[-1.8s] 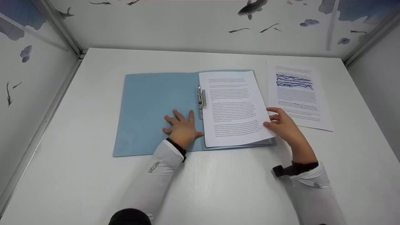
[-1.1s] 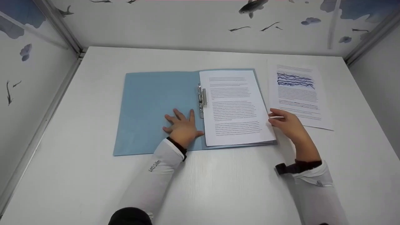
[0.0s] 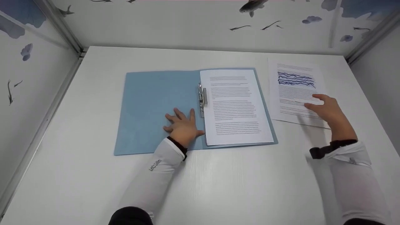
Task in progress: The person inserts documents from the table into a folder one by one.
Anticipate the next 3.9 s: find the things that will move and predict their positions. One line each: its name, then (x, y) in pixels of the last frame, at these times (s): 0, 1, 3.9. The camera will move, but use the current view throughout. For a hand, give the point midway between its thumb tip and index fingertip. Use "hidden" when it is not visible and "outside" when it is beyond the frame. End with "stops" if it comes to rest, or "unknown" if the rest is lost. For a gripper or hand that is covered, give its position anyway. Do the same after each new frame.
right hand: (311, 100) (328, 116) unknown

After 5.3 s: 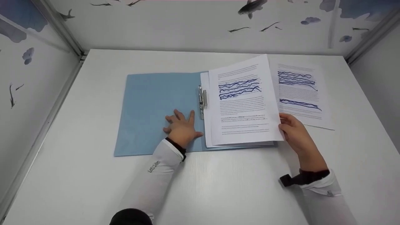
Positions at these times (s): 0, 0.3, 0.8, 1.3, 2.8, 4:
printed sheet with one block of blue scribbles: (242, 101) (238, 103) (234, 105) stops

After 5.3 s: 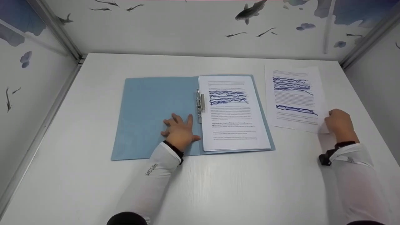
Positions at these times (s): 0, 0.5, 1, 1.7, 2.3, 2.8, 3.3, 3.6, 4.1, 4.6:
printed sheet with two blocks of blue scribbles: (295, 97) (301, 90) (285, 90) (262, 90) (243, 99) (234, 108) (233, 111) stops
right hand: (332, 118) (340, 114) unknown

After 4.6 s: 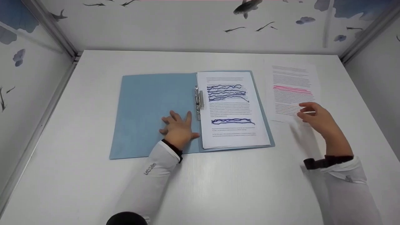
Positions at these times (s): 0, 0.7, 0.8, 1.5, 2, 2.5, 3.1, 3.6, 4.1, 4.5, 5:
printed sheet with pink highlighting: (293, 94) (293, 94) (293, 94) (295, 94) (295, 94) (294, 94) (296, 94) (299, 82) (303, 69) (274, 78) (244, 96)
right hand: (300, 110) (322, 111) (320, 112) (320, 114) (316, 116) (318, 113) (330, 109) unknown

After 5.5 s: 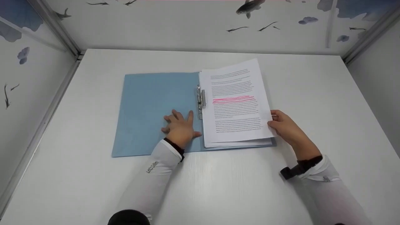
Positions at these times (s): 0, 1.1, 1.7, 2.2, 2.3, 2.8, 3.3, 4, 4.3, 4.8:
left hand: (200, 123) (200, 123) (200, 123) (200, 123) (200, 123) (200, 123) (200, 124) (195, 119) (188, 111) (195, 79)
right hand: (270, 117) (268, 120) (272, 114) (242, 108) (236, 110) (222, 112) stops

